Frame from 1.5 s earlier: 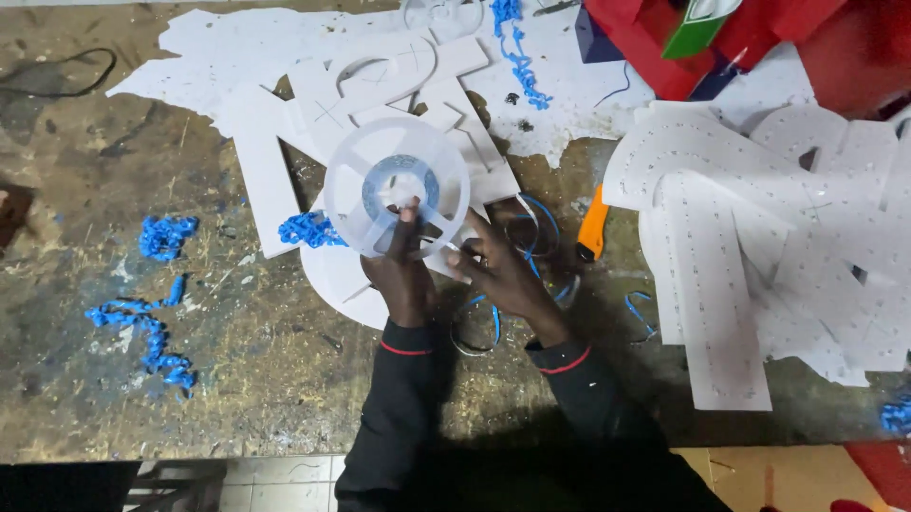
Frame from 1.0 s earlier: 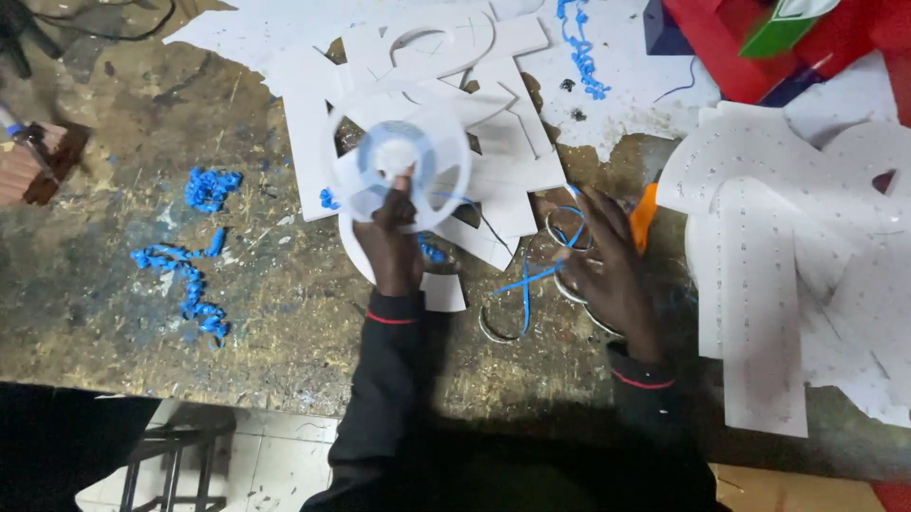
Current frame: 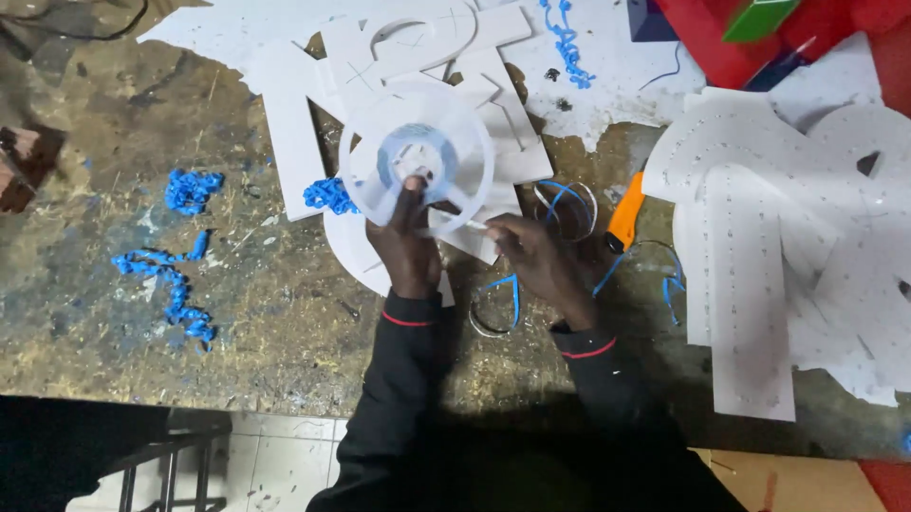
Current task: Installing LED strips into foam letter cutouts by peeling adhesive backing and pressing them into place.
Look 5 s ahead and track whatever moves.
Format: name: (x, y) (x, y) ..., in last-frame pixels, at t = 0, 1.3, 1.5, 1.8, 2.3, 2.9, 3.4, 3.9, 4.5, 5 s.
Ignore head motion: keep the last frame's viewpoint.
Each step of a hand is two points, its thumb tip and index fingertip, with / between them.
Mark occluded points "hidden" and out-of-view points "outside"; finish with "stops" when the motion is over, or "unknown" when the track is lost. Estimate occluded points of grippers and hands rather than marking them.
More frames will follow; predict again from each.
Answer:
translucent plastic reel: (417, 159) (419, 166) (323, 160) (436, 164) (380, 163) (344, 163) (302, 170) (412, 171) (374, 160) (401, 166)
white LED strip with blue backing: (562, 242) (579, 253) (561, 254) (588, 253) (551, 253) (563, 250) (567, 251) (600, 252) (603, 251) (599, 258)
left hand: (416, 173)/(394, 167) (417, 175)/(396, 176) (349, 170)/(328, 171) (440, 181)/(420, 181) (392, 177)/(373, 179) (363, 182)/(337, 179) (331, 178)/(310, 181) (391, 170)/(373, 173) (378, 178)/(361, 173) (404, 181)/(386, 183)
right hand: (495, 228)/(482, 217) (486, 236)/(474, 224) (595, 219)/(599, 195) (481, 248)/(486, 212) (541, 257)/(563, 196) (577, 237)/(603, 194) (600, 221)/(594, 212) (509, 243)/(497, 234) (510, 242)/(496, 231) (451, 263)/(458, 221)

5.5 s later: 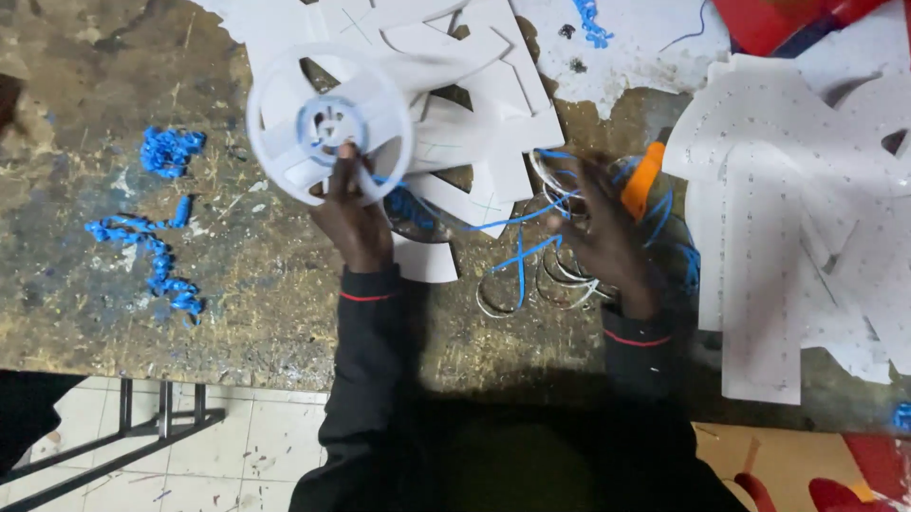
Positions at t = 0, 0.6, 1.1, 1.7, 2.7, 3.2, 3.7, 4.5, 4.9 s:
translucent plastic reel: (330, 125) (284, 123) (378, 132) (389, 130) (334, 116) (419, 136) (329, 121) (402, 146) (437, 150)
white LED strip with blue backing: (569, 235) (577, 229) (617, 230) (610, 234) (574, 237) (609, 232) (568, 228) (612, 231) (619, 231)
left hand: (344, 141)/(334, 159) (306, 139)/(295, 144) (368, 144)/(350, 148) (399, 144)/(380, 139) (334, 143)/(332, 141) (429, 146)/(409, 149) (343, 146)/(316, 155) (407, 155)/(378, 161) (440, 159)/(415, 159)
right hand: (551, 219)/(562, 169) (588, 209)/(590, 181) (524, 219)/(503, 205) (470, 220)/(473, 232) (569, 185)/(550, 195) (453, 223)/(442, 220) (570, 215)/(585, 173) (480, 242)/(491, 186) (481, 223)/(476, 227)

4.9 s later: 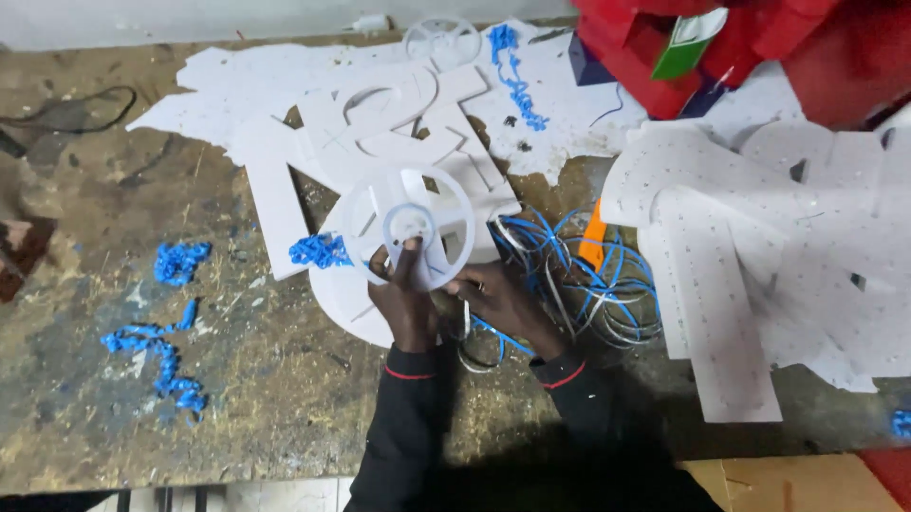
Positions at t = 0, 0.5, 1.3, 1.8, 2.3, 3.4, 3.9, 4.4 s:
translucent plastic reel: (410, 226) (334, 232) (545, 135) stops
white LED strip with blue backing: (572, 273) (539, 281) (546, 264) (559, 266) (572, 268) (559, 263) (535, 278) (531, 267)
left hand: (408, 232)/(388, 235) (348, 240)/(334, 236) (475, 263)/(470, 246) (536, 335)/(540, 308) (522, 303)/(523, 299) (547, 318)/(552, 300) (645, 344)/(661, 327) (598, 318)/(597, 314)
right hand: (451, 282)/(449, 287) (546, 254)/(538, 261) (575, 251)/(571, 226) (605, 307)/(593, 289) (606, 336)/(595, 320) (609, 342)/(605, 324) (663, 376)/(668, 357) (618, 353)/(637, 328)

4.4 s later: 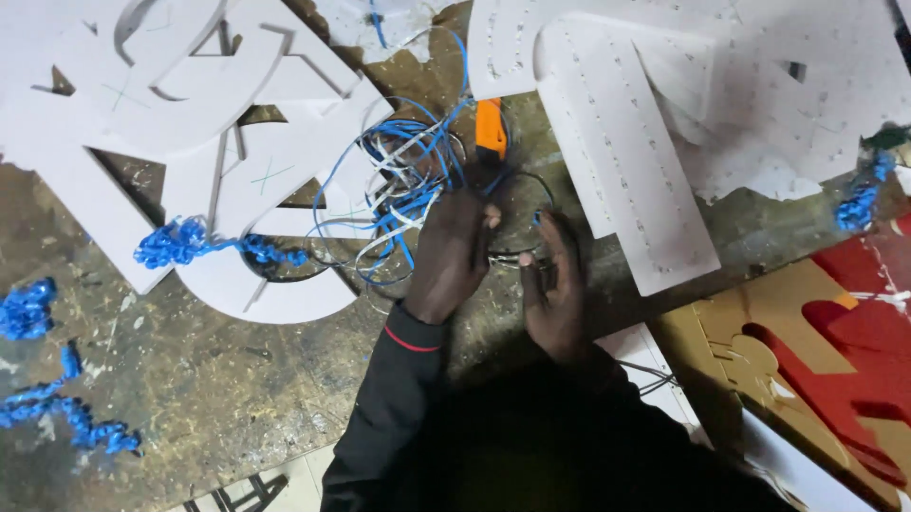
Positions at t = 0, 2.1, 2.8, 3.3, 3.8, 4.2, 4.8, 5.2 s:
white LED strip with blue backing: (406, 188) (399, 203) (410, 188) (435, 164) (470, 155) (441, 174) (426, 172) (429, 165)
white foam letter a: (159, 64) (159, 64) (159, 64) (188, 87) (343, 238) (301, 227) (267, 251) (267, 251)
left hand: (500, 221)/(500, 215) (263, 208)/(273, 184) (275, 122)/(243, 81) (309, 104)/(256, 67) (349, 250)/(325, 196) (311, 252)/(257, 240) (336, 267)/(346, 264) (244, 274)/(274, 267)
right hand: (530, 255)/(544, 221) (640, 136)/(661, 115) (333, 176)/(319, 161) (402, 158)/(368, 140) (445, 126)/(422, 108) (534, 90)/(513, 70) (356, 263)/(350, 229) (377, 275)/(351, 238)

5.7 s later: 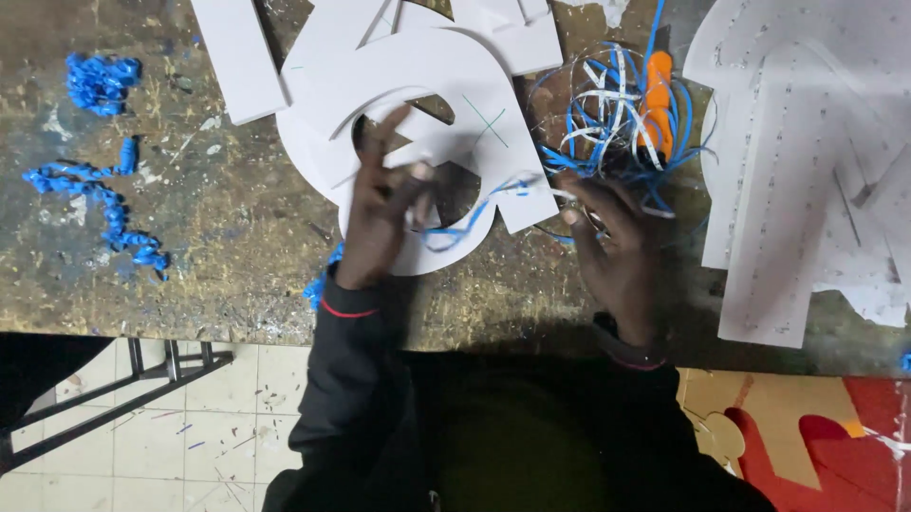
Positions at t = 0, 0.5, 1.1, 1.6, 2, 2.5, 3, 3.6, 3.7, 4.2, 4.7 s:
white LED strip with blue backing: (612, 131) (617, 131) (613, 139) (591, 137) (616, 126) (614, 119) (614, 117) (608, 113) (609, 113) (606, 114) (603, 121)
white foam letter a: (434, 146) (434, 146) (434, 146) (434, 146) (409, 151) (415, 141) stops
left hand: (422, 168)/(398, 107) (500, 228)/(499, 146) (404, 228)/(424, 245) (276, 207)/(185, 170) (372, 157)/(345, 117) (427, 183)/(442, 177) (436, 152)/(438, 158) (435, 144)/(434, 154) (434, 143)/(435, 152) (424, 137)/(426, 149) (415, 154)/(414, 160)
right hand: (569, 213)/(560, 189) (508, 219)/(507, 210) (702, 114)/(695, 112) (596, 128)/(589, 119) (485, 152)/(470, 146) (475, 145)/(462, 136) (500, 123)/(492, 98) (488, 132)/(468, 122) (488, 133)/(467, 123) (477, 138)/(464, 133) (468, 149)/(444, 135)

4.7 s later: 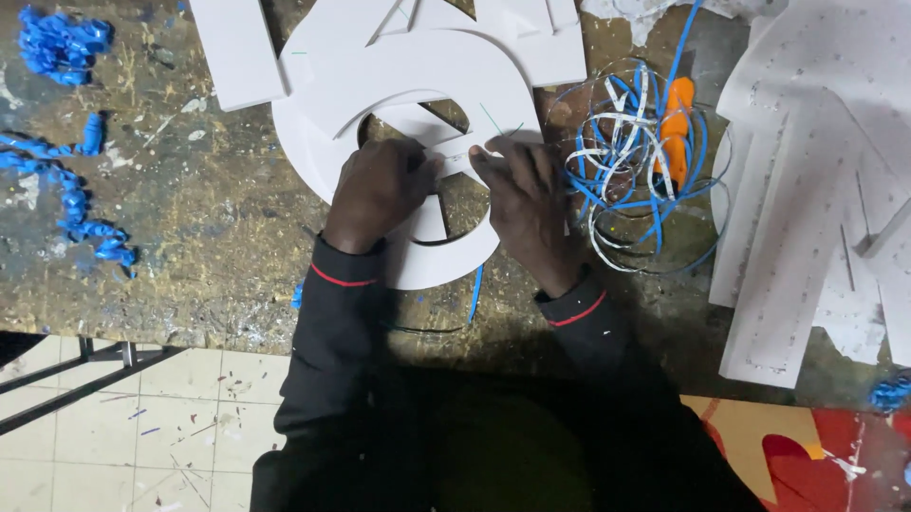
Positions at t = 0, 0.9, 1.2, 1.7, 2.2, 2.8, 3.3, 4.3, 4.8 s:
white LED strip with blue backing: (633, 156) (622, 163) (619, 162) (620, 161) (668, 156) (663, 158) (662, 165) (663, 166) (691, 205)
white foam letter a: (438, 156) (427, 161) (426, 160) (427, 159) (498, 153) (496, 150) (494, 152) (492, 158) (541, 131)
left hand: (431, 168)/(427, 171) (369, 202)/(379, 188) (367, 199)/(375, 190) (371, 196)/(376, 190) (452, 160)/(455, 156) (448, 172)/(456, 164) (431, 193)/(438, 180) (434, 230)/(431, 198) (448, 163)/(454, 125)
right hand: (490, 170)/(467, 154) (479, 179)/(438, 170) (463, 176)/(422, 172) (431, 172)/(403, 177) (513, 187)/(483, 168) (500, 187)/(465, 166) (493, 182)/(457, 173) (476, 185)/(437, 190) (549, 142)/(510, 91)

